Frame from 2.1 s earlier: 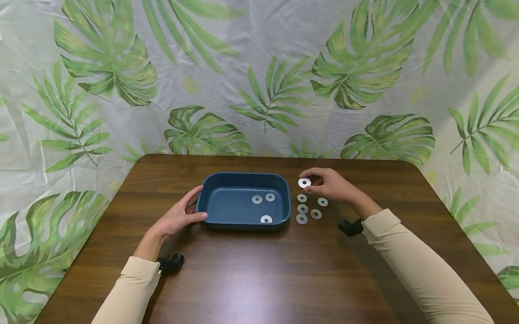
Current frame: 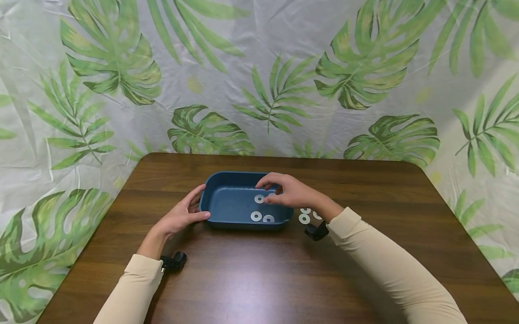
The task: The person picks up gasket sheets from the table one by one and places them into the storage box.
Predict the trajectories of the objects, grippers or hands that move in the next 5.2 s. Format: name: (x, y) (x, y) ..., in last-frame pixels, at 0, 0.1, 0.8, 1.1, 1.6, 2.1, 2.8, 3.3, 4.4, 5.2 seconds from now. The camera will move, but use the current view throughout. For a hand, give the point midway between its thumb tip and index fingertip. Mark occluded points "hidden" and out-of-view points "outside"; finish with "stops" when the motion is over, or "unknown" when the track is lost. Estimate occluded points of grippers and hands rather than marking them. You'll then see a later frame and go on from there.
silver ring gasket: (325, 202) (325, 202) (325, 202) (325, 202) (325, 202) (325, 201) (327, 201) (327, 201) (327, 191) (310, 186)
right hand: (264, 194) (272, 193) (316, 193) (329, 196) (329, 198) (327, 201) (329, 199) (328, 201) (327, 191) (310, 187)

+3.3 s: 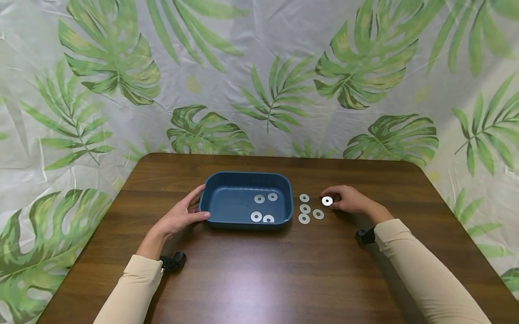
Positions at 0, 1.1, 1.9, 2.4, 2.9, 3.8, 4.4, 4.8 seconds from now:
silver ring gasket: (327, 201) (327, 191) (310, 185) (300, 188) (284, 192) (278, 194) (278, 216) (278, 216)
right hand: (328, 201) (327, 191) (310, 187) (301, 189) (286, 193) (279, 195) (294, 191) (314, 196)

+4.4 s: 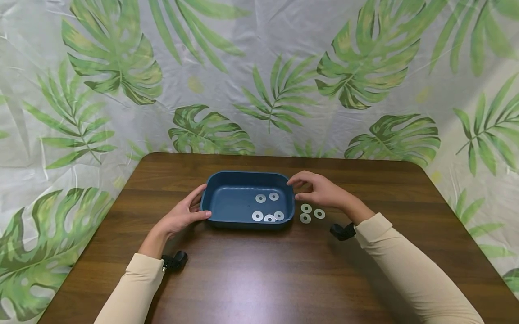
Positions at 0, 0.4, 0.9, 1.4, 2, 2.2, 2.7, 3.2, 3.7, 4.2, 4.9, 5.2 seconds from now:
silver ring gasket: (319, 213) (319, 213) (319, 213) (319, 213) (319, 213) (319, 214) (320, 212) (320, 212) (320, 213) (321, 211) (315, 190) (307, 181)
right hand: (295, 190) (315, 196) (323, 201) (324, 207) (321, 212) (320, 212) (322, 212) (321, 212) (321, 213) (321, 211) (316, 191) (308, 182)

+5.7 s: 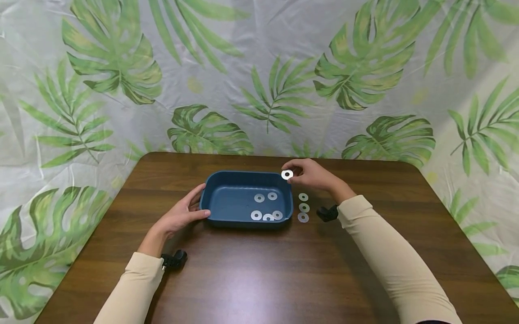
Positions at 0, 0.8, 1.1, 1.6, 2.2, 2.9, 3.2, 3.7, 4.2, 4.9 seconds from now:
silver ring gasket: (287, 175) (269, 186) (270, 186) (268, 204) stops
right hand: (287, 176) (270, 186) (271, 187) (275, 185) (292, 182) (305, 183) (308, 185) (306, 191) (305, 194) (306, 196)

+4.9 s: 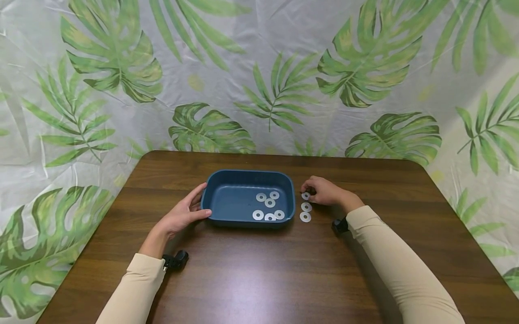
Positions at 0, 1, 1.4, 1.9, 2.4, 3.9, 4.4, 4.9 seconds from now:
silver ring gasket: (306, 195) (308, 194) (308, 194) (309, 193) (314, 183) (290, 165) (267, 166) (250, 171)
right hand: (308, 195) (309, 193) (310, 195) (311, 194) (316, 185) (291, 166) (268, 167) (252, 173)

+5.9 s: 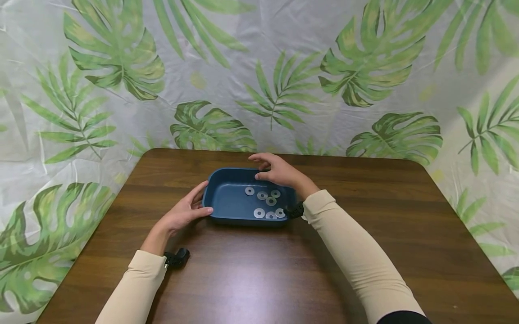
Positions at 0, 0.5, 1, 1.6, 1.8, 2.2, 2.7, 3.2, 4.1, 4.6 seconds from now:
right hand: (255, 167) (277, 172) (303, 178) (312, 200) (313, 202) stops

